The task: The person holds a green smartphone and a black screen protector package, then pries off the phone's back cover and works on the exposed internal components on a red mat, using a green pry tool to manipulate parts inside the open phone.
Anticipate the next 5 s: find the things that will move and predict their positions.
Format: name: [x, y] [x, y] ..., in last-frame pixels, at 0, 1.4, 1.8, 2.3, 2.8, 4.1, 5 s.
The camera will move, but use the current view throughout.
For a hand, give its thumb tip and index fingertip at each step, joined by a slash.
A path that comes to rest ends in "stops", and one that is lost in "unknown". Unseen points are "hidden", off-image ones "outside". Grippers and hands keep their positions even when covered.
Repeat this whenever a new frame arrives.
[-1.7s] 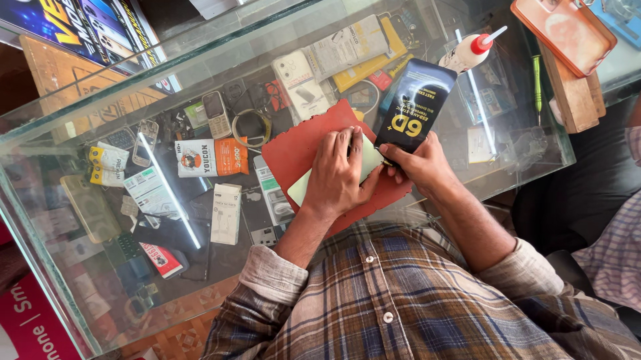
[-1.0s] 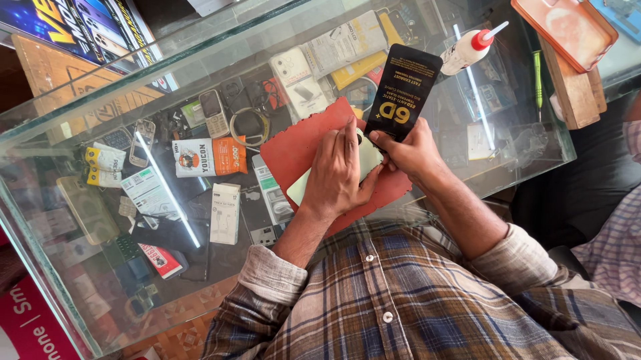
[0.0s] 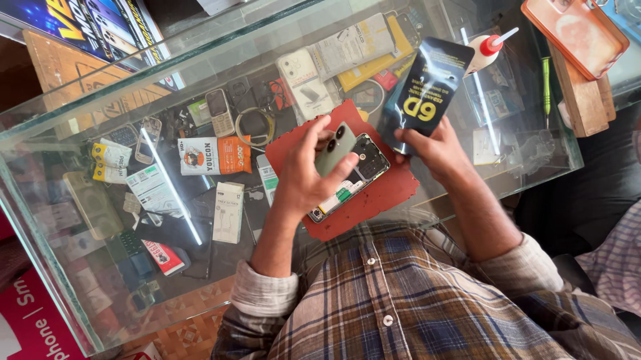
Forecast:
smartphone body: [348, 179] [336, 164] [355, 170] [372, 170] [363, 169] [355, 169] [348, 172]
green phone back cover with dark inner side: [330, 155] [254, 153] [254, 153] [254, 153] [254, 153] [254, 153] [251, 160]
green screwdriver pry tool: [547, 88] [442, 134] [429, 140] [430, 147] [427, 142] [389, 163] [382, 164]
left hand: [353, 158]/[327, 117] [356, 164]/[298, 131] [327, 185]/[351, 156] [354, 190]/[376, 133] [373, 190]/[343, 126] [312, 159]/[306, 160] [292, 149]/[278, 134]
right hand: [394, 134]/[398, 119] [439, 149]/[433, 139] [415, 154]/[454, 114] [418, 159]/[458, 126] [416, 152]/[456, 119] [387, 173]/[408, 138] [382, 176]/[400, 140]

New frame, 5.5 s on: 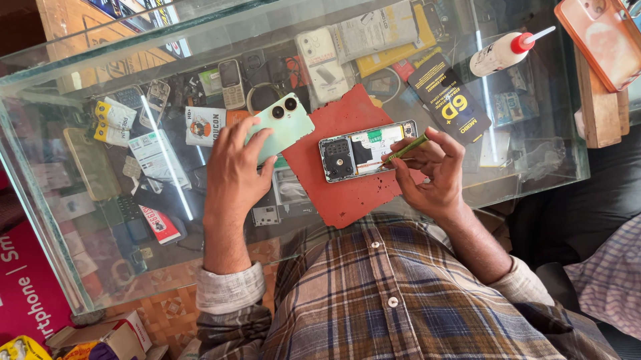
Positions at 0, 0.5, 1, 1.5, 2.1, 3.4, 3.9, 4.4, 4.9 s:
green phone back cover with dark inner side: [268, 132] [234, 165] [238, 170] stops
green screwdriver pry tool: [407, 149] [370, 165] [361, 179] [370, 164] [360, 174] [340, 197] [376, 166] [376, 167] [365, 180]
left hand: [274, 159]/[269, 130] [212, 160]/[207, 153] [307, 184]/[298, 171] [348, 180]/[322, 143] [353, 182]/[332, 140] [322, 176]/[322, 147] [348, 181]/[328, 134] [349, 183]/[328, 131] [340, 174]/[323, 134]
right hand: [398, 163]/[428, 132] [366, 175]/[381, 158] [355, 189]/[357, 186] [361, 170]/[368, 160] [360, 185]/[370, 171] [354, 200]/[343, 190] [372, 175]/[390, 163] [370, 177]/[386, 165] [366, 183]/[372, 179]

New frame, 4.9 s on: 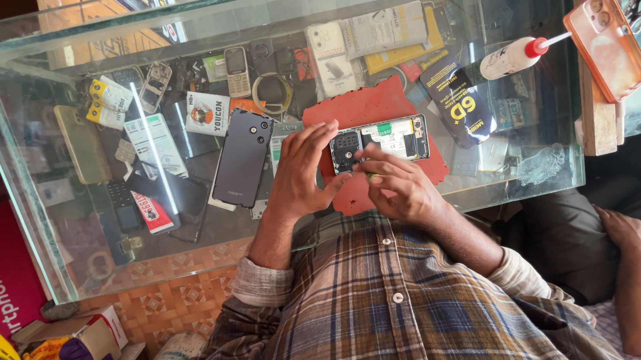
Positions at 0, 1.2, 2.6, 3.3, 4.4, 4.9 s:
green screwdriver pry tool: [370, 176] [365, 166] [373, 141] [366, 140] [368, 140] [392, 124]
left hand: [344, 169]/[329, 127] [344, 170]/[341, 162] [288, 159]/[282, 147] [326, 175]/[320, 164] [357, 175]/[355, 151] [351, 147]/[349, 143]
right hand: [369, 180]/[378, 174] [359, 175]/[372, 156] [365, 152]/[384, 135] [356, 150]/[367, 131] [361, 148]/[374, 127] [388, 135]/[413, 109]

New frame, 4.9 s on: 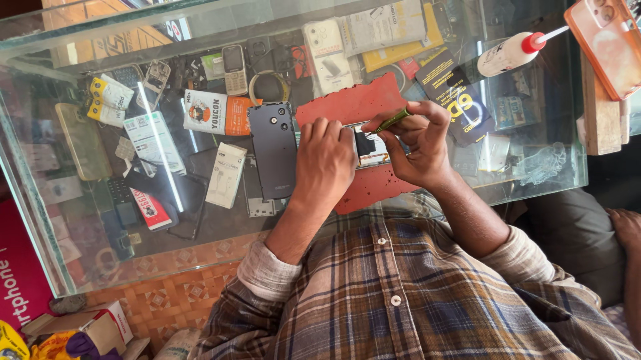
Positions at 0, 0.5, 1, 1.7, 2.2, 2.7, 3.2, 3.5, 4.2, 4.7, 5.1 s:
green screwdriver pry tool: [389, 122] [382, 109] [365, 110] [356, 123] [353, 122] [354, 123] [356, 120] [356, 119] [375, 113] [408, 116] [401, 121]
left hand: [348, 146]/[346, 142] [350, 151]/[342, 138] [327, 150]/[322, 146] [321, 150]/[319, 145] [329, 154]/[320, 155] [318, 150]/[312, 153] [323, 161]/[323, 158] [328, 166]/[322, 160] [349, 136]/[343, 133] [345, 126]/[342, 122] [341, 124]/[335, 120]
right hand: [385, 133]/[409, 106] [373, 126]/[401, 92] [360, 125]/[381, 93] [349, 131]/[357, 115] [347, 126]/[351, 107] [359, 133]/[359, 117] [356, 127]/[361, 105] [355, 130]/[361, 105] [375, 122]/[390, 98] [401, 127]/[428, 103] [393, 134]/[421, 103]

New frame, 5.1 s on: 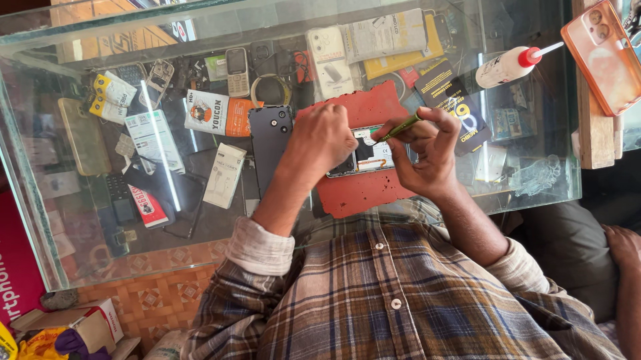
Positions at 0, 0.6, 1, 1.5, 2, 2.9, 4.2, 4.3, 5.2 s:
green screwdriver pry tool: [400, 128] [349, 155] [338, 158] [332, 161] [340, 154] [343, 150] [356, 141] [346, 143] [319, 153]
left hand: [341, 129]/[335, 125] [277, 161]/[269, 149] [290, 167]/[277, 151] [316, 179]/[302, 164] [336, 183]/[332, 172] [335, 180]/[333, 170] [315, 165]/[307, 162] [296, 165]/[288, 159] [266, 163]/[267, 154]
right hand: [391, 141]/[419, 112] [344, 167]/[354, 145] [339, 171]/[335, 162] [338, 168]/[335, 159] [340, 161]/[341, 142] [340, 164]/[346, 140] [349, 154]/[370, 130] [343, 153]/[358, 134] [339, 161]/[329, 158]

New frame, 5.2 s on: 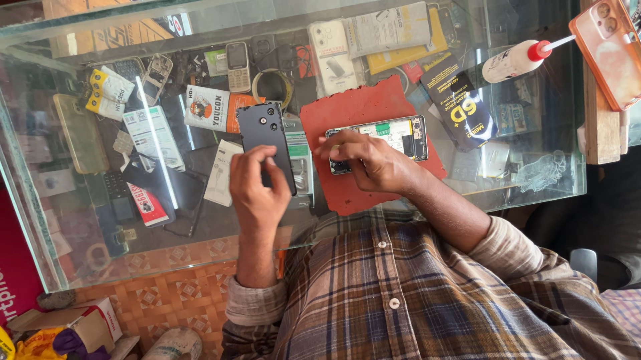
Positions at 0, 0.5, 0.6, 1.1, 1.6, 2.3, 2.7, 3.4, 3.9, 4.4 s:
green screwdriver pry tool: [322, 149] [329, 143] [331, 142] [337, 136] [342, 140] [364, 111] [352, 117] hidden hidden hidden
left hand: [268, 160]/[269, 151] [345, 176]/[329, 153] [346, 176]/[330, 153] [344, 175]/[328, 154] [342, 174]/[328, 156] [340, 156]/[324, 141] [337, 157]/[323, 144] [281, 158]/[276, 155] [316, 160]/[306, 152] [348, 176]/[326, 146]
right hand: [342, 157]/[334, 154] [334, 149]/[337, 130] [341, 150]/[335, 139] [333, 147]/[339, 123] [346, 149]/[348, 125] [356, 128]/[383, 91] [348, 131]/[363, 102] [344, 143]/[343, 134] [342, 139]/[341, 128] [336, 141]/[339, 117]

